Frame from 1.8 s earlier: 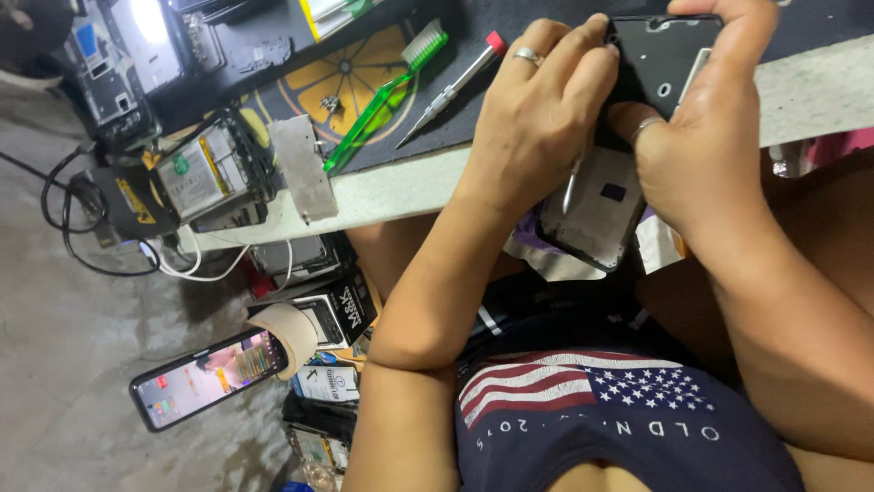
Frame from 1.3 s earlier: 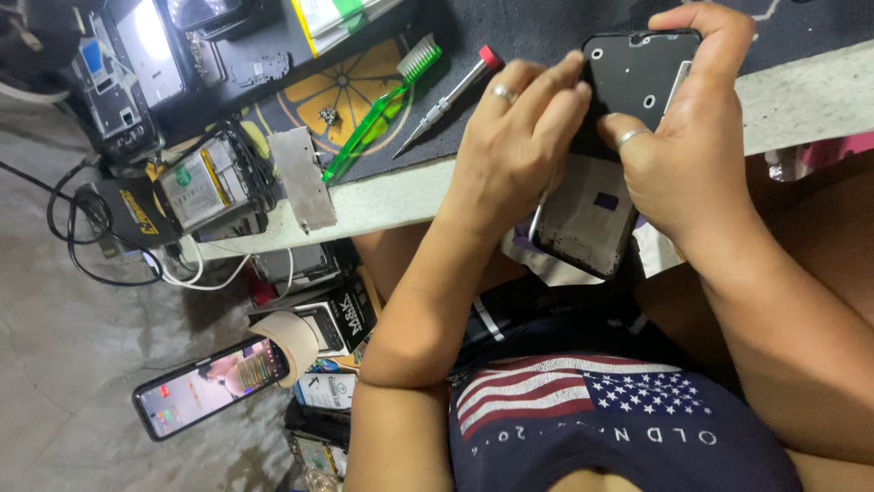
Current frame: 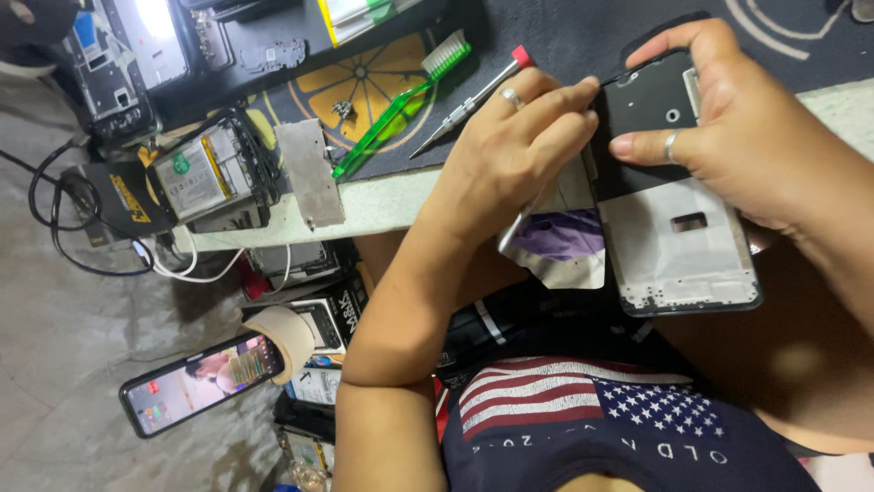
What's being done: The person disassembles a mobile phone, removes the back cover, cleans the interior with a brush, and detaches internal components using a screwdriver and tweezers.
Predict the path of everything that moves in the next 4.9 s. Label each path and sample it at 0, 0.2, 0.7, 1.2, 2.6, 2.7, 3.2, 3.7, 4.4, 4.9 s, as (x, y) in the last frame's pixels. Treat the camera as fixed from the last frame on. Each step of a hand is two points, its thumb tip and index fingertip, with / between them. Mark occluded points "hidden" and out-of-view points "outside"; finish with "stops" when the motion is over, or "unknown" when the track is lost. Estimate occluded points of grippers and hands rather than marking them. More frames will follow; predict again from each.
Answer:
black and silver phone frame: (666, 187) (670, 189) (666, 184) (641, 190) (637, 193) (633, 188) (634, 190) (634, 191) (683, 190) (675, 205)
slim metal pry tool: (533, 202) (523, 201) (476, 218) (516, 201) (498, 270) (454, 270) (493, 205) (545, 223) (523, 166) (534, 179)
left hand: (579, 139)/(583, 117) (563, 147)/(574, 121) (559, 131)/(546, 126) (565, 139)/(557, 131) (487, 203)/(499, 189) (477, 181)/(476, 178) (553, 155)/(554, 136) (566, 153)/(575, 125) (576, 116)/(569, 105) (605, 128)/(588, 118)
right hand: (618, 153)/(639, 62) (622, 152)/(641, 64) (621, 152)/(640, 68) (609, 153)/(647, 61) (600, 152)/(644, 55) (608, 156)/(647, 65) (610, 157)/(651, 65) (612, 153)/(656, 58) (627, 167)/(624, 72) (614, 184)/(614, 92)

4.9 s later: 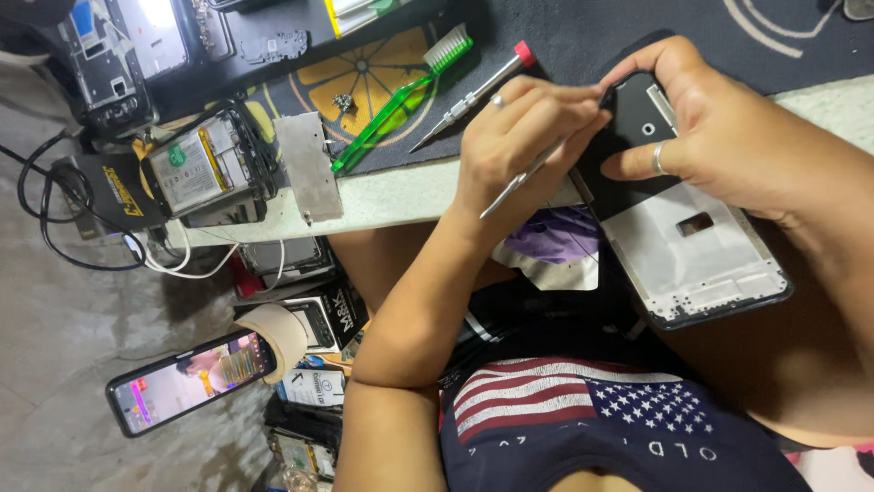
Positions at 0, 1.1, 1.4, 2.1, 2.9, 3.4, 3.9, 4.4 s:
black and silver phone frame: (666, 198) (653, 171) (615, 126) (559, 131) (549, 131) (560, 141) (569, 142) (703, 68)
slim metal pry tool: (534, 165) outside outside outside stops
left hand: (604, 118)/(589, 106) (502, 21)/(494, 14) (495, 34)/outside (521, 54)/outside (523, 62)/outside (538, 81)/(535, 15) (544, 79)/(537, 10) (585, 139)/(531, 118)
right hand: (608, 177)/(611, 87) (671, 46)/(623, 14) (659, 11)/outside (622, 25)/(600, 14) (608, 38)/(602, 38) (622, 13)/(617, 16) (640, 14)/(626, 12) (668, 202)/(698, 114)

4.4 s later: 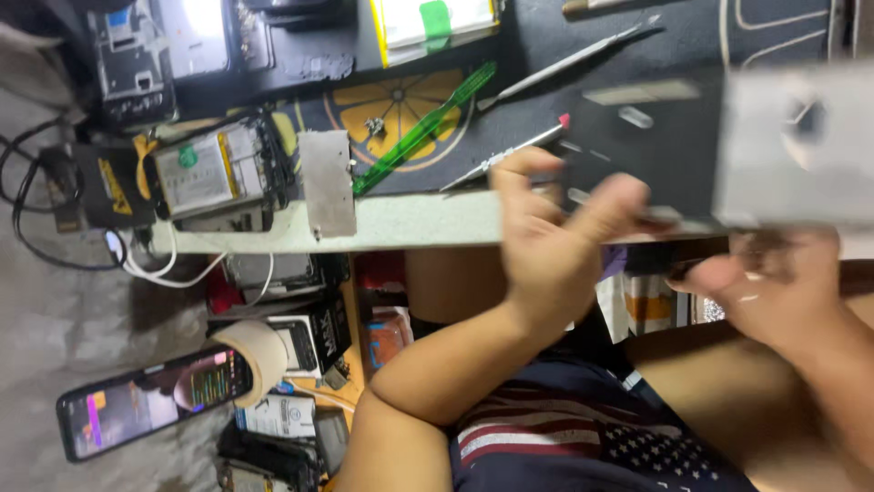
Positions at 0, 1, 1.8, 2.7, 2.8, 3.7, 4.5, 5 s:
black and silver phone frame: (724, 148) (729, 165) (719, 161) stops
slim metal pry tool: (568, 63) (568, 72) (560, 268) (564, 262) (561, 261) (560, 266) (570, 261) (579, 251)
left hand: (619, 194)/(565, 169) (536, 88)/(540, 81) (572, 253)/(567, 246) (575, 253)/(568, 247) (574, 251)/(567, 244) (569, 251)/(563, 248) (574, 249)/(563, 249) (587, 244)/(575, 239)
right hand: (683, 255)/(703, 183) (710, 186)/(695, 167) (714, 170)/(712, 142) (711, 169)/(702, 158) (713, 175)/(704, 164) (707, 174)/(701, 174) stops

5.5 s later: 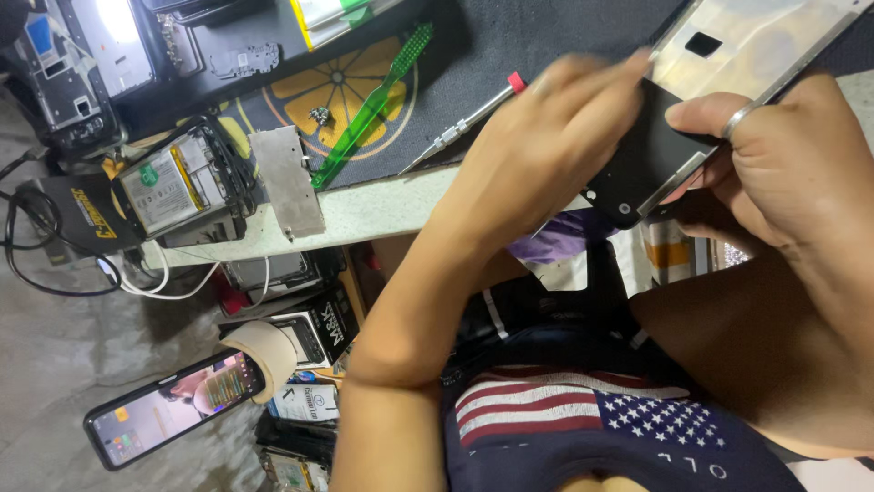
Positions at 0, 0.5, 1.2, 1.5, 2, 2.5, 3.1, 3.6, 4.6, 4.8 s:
black and silver phone frame: (702, 82) (712, 82) (694, 96) (690, 94) (690, 94) (690, 94) (684, 92) (685, 92) stops
slim metal pry tool: (571, 184) (512, 248) (515, 260) (530, 231) (572, 171) (595, 150) (512, 247) (538, 214) (533, 252) (534, 249)
left hand: (615, 128)/(629, 87) (536, 220)/(527, 218) (542, 226)/(524, 229) (560, 202)/(545, 199) (600, 136)/(584, 140) (620, 110)/(635, 69) (544, 211)/(534, 206) (564, 181)/(551, 179) (555, 237)/(536, 233) (558, 239)/(538, 229)
right hand: (683, 106)/(670, 84) (688, 110)/(682, 96) (683, 114)/(671, 110) (678, 119)/(670, 115) (677, 118)/(673, 121) (684, 119)/(673, 114) (678, 113)/(670, 107) (674, 114)/(667, 101) (681, 115)/(673, 102) (678, 112)/(673, 98)

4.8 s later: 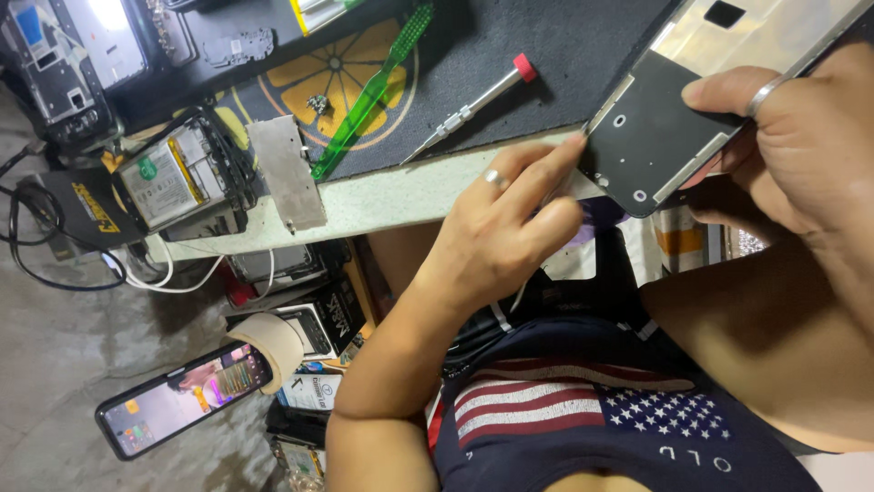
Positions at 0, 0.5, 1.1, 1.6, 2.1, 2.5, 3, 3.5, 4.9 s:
black and silver phone frame: (713, 63) (708, 61) (709, 66) (716, 65) (722, 61) (735, 58) (721, 80) (675, 66) (690, 89)
slim metal pry tool: (544, 235) (533, 223) (540, 224) (589, 185) (653, 119) (698, 93) (599, 124) (475, 102) (406, 127)
green toothbrush: (371, 93) (371, 93) (371, 93) (371, 93) (371, 93) (371, 93) (371, 93) (371, 93) (509, 190)
left hand: (569, 224)/(548, 215) (554, 215)/(530, 208) (558, 215)/(538, 209) (622, 133)/(613, 128) (689, 72)/(696, 37) (724, 43)/outside (662, 32)/outside (504, 106)/(445, 109) (442, 257)/(459, 218)
right hand: (698, 87)/(693, 72) (704, 88)/(695, 60) (697, 94)/(692, 57) (692, 86)/(683, 70) (696, 95)/(683, 81) (705, 94)/(684, 84) (691, 113)/(688, 71) (660, 67)/(653, 31) (664, 130)/(658, 133)

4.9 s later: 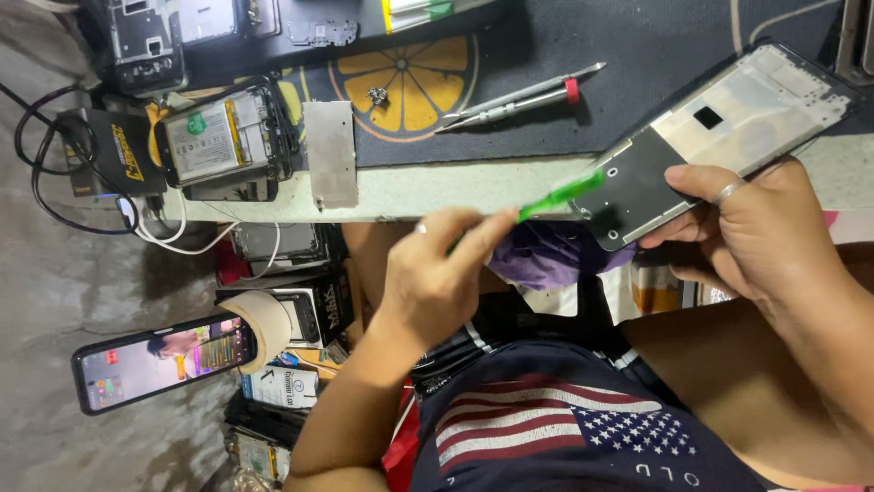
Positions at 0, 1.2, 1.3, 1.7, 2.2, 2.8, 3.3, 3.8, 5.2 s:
black and silver phone frame: (703, 148) (696, 141) (692, 143) (694, 135) (700, 155) (704, 140) (699, 136) (705, 148) (630, 210)
green toothbrush: (526, 212) (626, 123) (580, 166) (550, 259) (511, 214) (525, 200) (549, 246) (594, 312) (615, 194)
left hand: (475, 244)/(507, 205) (578, 182)/(614, 132) (515, 227)/(556, 178) (503, 278)/(529, 245) (494, 271)/(516, 241) (500, 277)/(525, 238) (514, 278)/(539, 245) (541, 302)/(553, 273) (548, 243)/(601, 195)
right hand: (679, 175)/(671, 179) (672, 165)/(663, 158) (670, 164)/(656, 163) (681, 161)/(665, 139) (677, 177)/(667, 164) (669, 164)/(642, 172) (674, 166)/(673, 153) (676, 171)/(672, 166) (668, 233)/(661, 189)

